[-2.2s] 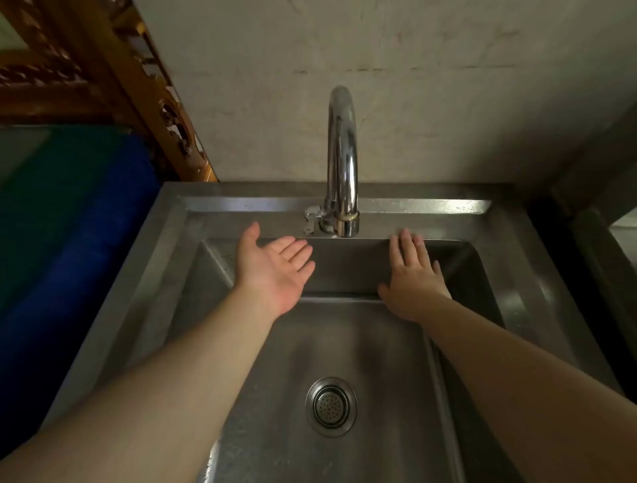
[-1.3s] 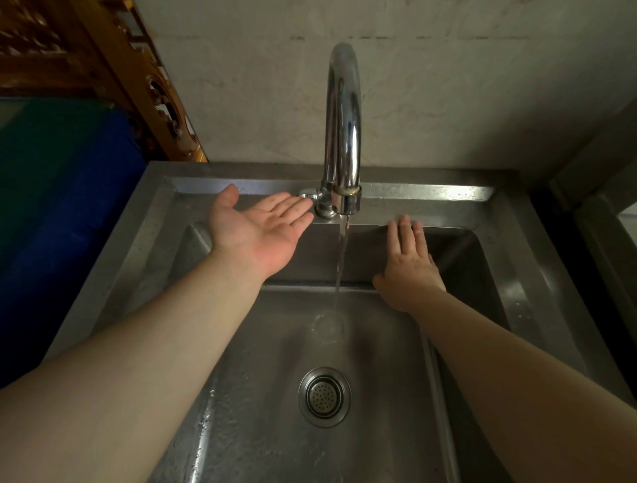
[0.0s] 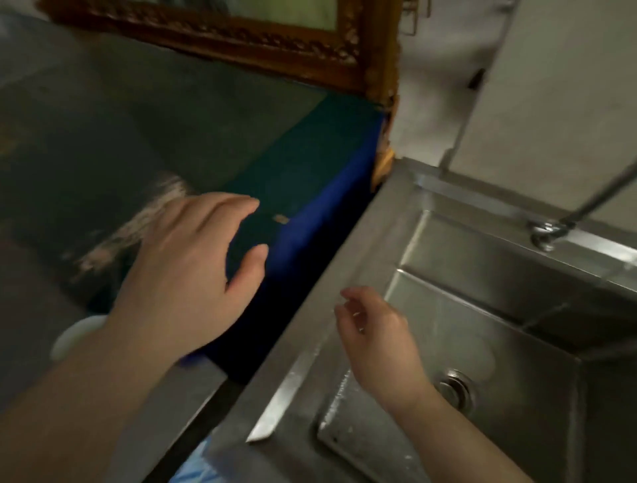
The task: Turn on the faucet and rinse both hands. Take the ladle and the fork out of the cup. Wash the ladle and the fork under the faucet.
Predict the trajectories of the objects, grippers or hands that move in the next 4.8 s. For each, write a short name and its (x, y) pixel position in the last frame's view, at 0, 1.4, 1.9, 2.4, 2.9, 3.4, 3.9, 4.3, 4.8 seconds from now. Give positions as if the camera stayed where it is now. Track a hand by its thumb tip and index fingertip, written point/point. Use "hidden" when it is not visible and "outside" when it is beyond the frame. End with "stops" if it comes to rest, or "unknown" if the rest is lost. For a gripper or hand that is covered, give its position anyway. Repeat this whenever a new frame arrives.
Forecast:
twisted metal bar spoon with fork end: hidden (109, 302) (130, 296) (150, 294) (372, 282) outside (624, 359) (609, 342) (595, 345)
left hand: (256, 246)/(247, 204) (83, 365)/(73, 343) (84, 363)/(76, 342) (44, 361)/(34, 344) (250, 293)/(263, 282) (532, 286)/(540, 293) (593, 272)/(601, 282) (615, 276)/(616, 286) (607, 266)/(609, 277)
right hand: (338, 308)/(335, 296) (112, 289)/(98, 304) (138, 286)/(119, 302) (179, 277)/(159, 291) (417, 280)/(390, 287) outside (622, 384)/(604, 376) (616, 289)/(595, 290) (594, 295)/(578, 300)

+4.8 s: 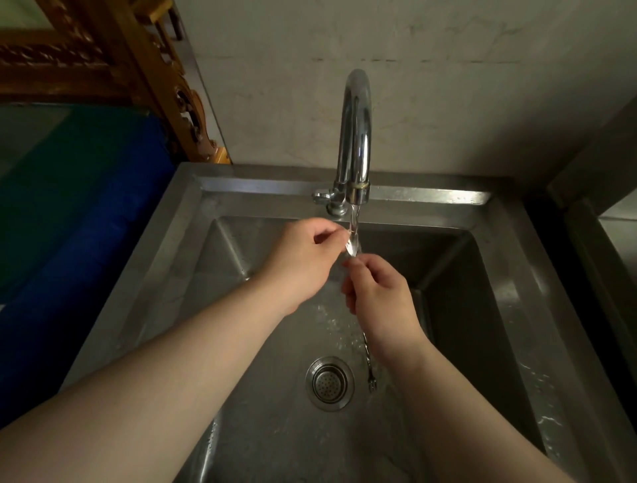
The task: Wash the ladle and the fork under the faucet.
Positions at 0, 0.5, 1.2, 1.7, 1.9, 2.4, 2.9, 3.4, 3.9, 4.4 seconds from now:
twisted metal bar spoon with fork end: (362, 314) (364, 282) (345, 258) (346, 287) (353, 287) (363, 278) (369, 331) (367, 355) (370, 365) (374, 387)
left hand: (346, 229)/(352, 239) (364, 234)/(370, 241) (320, 230)/(326, 233) (347, 280)/(359, 294) (355, 284)/(370, 302) (363, 282)/(368, 279) (338, 254)/(342, 253) (365, 270)/(369, 272) (241, 304)/(217, 270) (236, 312)/(213, 280)
right hand: (351, 260)/(339, 272) (361, 281)/(348, 286) (390, 294)/(380, 302) (335, 226)/(341, 247) (339, 227)/(340, 244) (370, 239)/(365, 249) (393, 393)/(383, 408) (353, 384)/(352, 387) (370, 383)/(367, 390) (380, 392)/(376, 387)

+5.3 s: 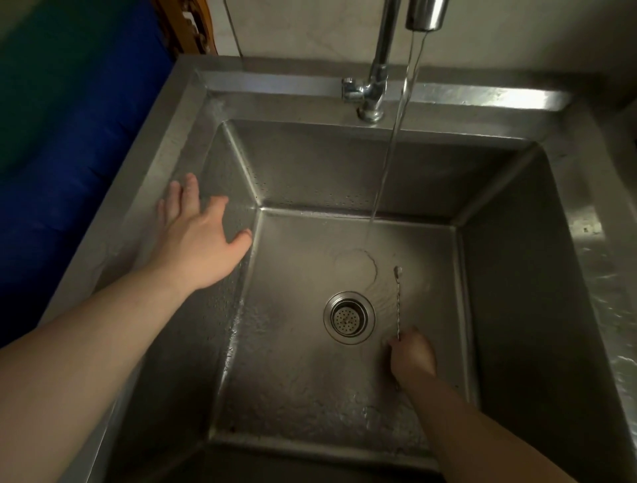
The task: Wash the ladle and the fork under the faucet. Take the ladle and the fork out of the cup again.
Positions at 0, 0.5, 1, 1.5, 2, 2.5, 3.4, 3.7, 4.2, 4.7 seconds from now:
twisted metal bar spoon with fork end: hidden hidden hidden hidden hidden hidden (399, 225) (493, 203) (453, 217) (433, 214)
left hand: (247, 227)/(223, 192) (127, 218)/(130, 185) unknown
right hand: (396, 338)/(401, 344) (277, 302)/(275, 306) outside outside outside outside (489, 240)/(435, 245) (501, 260)/(474, 270) (401, 149)/(389, 184) (392, 158)/(379, 191)

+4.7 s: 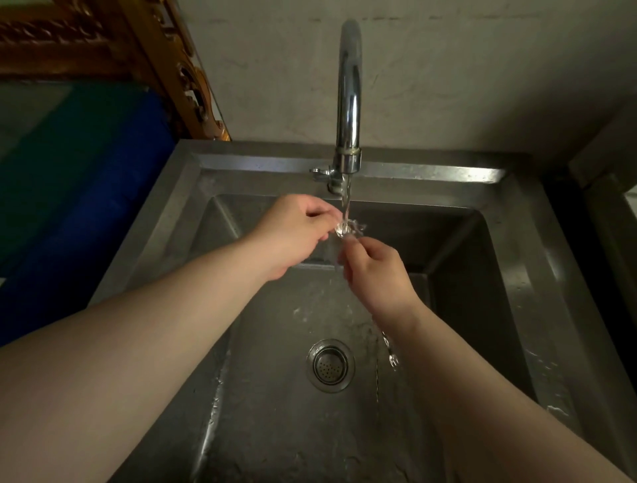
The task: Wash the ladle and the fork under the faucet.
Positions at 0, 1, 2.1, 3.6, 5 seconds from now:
twisted metal bar spoon with fork end: (368, 297) (350, 285) (325, 223) (344, 313) (357, 369)
left hand: (337, 215)/(343, 216) (355, 213)/(360, 214) (296, 198)/(299, 194) (346, 282)/(352, 277) (216, 293)/(214, 278)
right hand: (348, 237)/(340, 263) (348, 291)/(335, 300) (375, 255)/(367, 260) (343, 335)/(339, 330) (360, 384)/(360, 387)

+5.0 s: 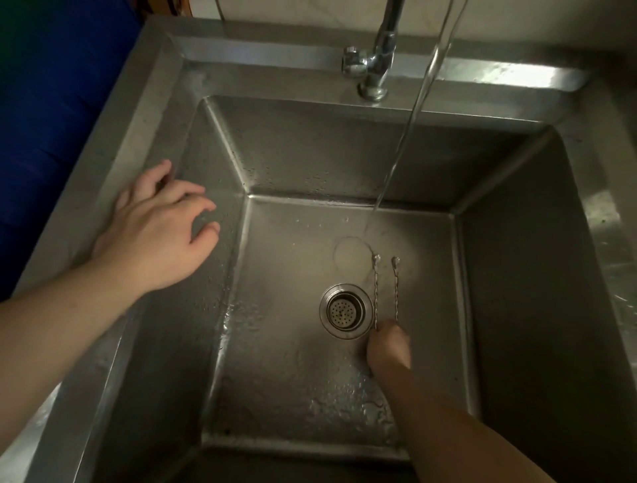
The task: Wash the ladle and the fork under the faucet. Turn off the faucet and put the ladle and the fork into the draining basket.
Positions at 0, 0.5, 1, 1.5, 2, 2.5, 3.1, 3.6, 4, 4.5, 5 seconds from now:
twisted metal bar spoon with fork end: (396, 317) (396, 317) (396, 317) (396, 317) (396, 317) (396, 317) (399, 316) (396, 329) (416, 293) hidden hidden
twisted metal bar spoon with fork end: (376, 315) (376, 313) (375, 319) (375, 319) (375, 319) (375, 319) (378, 314) (362, 323) (371, 297) hidden hidden
left hand: (217, 224)/(212, 207) (217, 223)/(213, 207) (214, 225)/(206, 203) (212, 223)/(208, 203) (212, 223)/(207, 202) (313, 265)/(299, 247) (375, 326)/(372, 331) (363, 335)/(354, 337) (364, 322)/(358, 326) outside unknown
right hand: (379, 330)/(378, 332) (372, 323)/(373, 326) (294, 100)/(309, 26) (309, 122)/(316, 76) (313, 134)/(313, 94) (385, 272)/(388, 258) (404, 328)/(404, 331) (402, 344)/(400, 346) (403, 325)/(408, 326) outside unknown

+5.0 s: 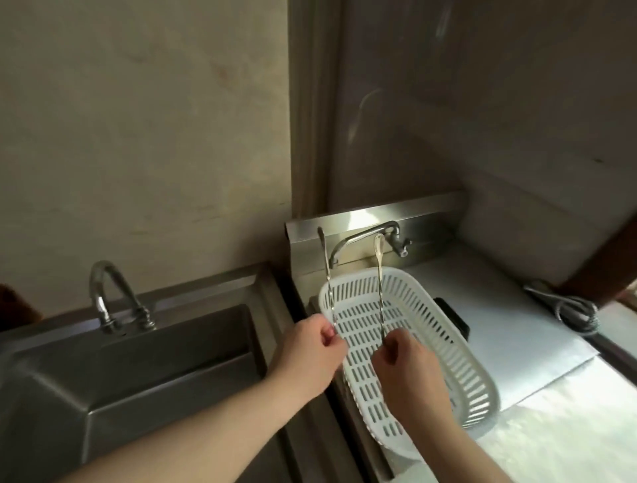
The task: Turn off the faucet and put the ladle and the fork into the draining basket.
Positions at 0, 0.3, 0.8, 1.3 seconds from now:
twisted metal bar spoon with fork end: (381, 311) (417, 349) (410, 359) (408, 359)
twisted metal bar spoon with fork end: (330, 299) (390, 341) (385, 363) (384, 369)
left hand: (340, 338)/(333, 350) (393, 350)/(396, 358) (396, 371)/(392, 376) (385, 381)/(384, 383)
right hand: (383, 351)/(385, 359) (418, 371)/(418, 372) (424, 375)/(420, 377) (425, 373)/(417, 378)

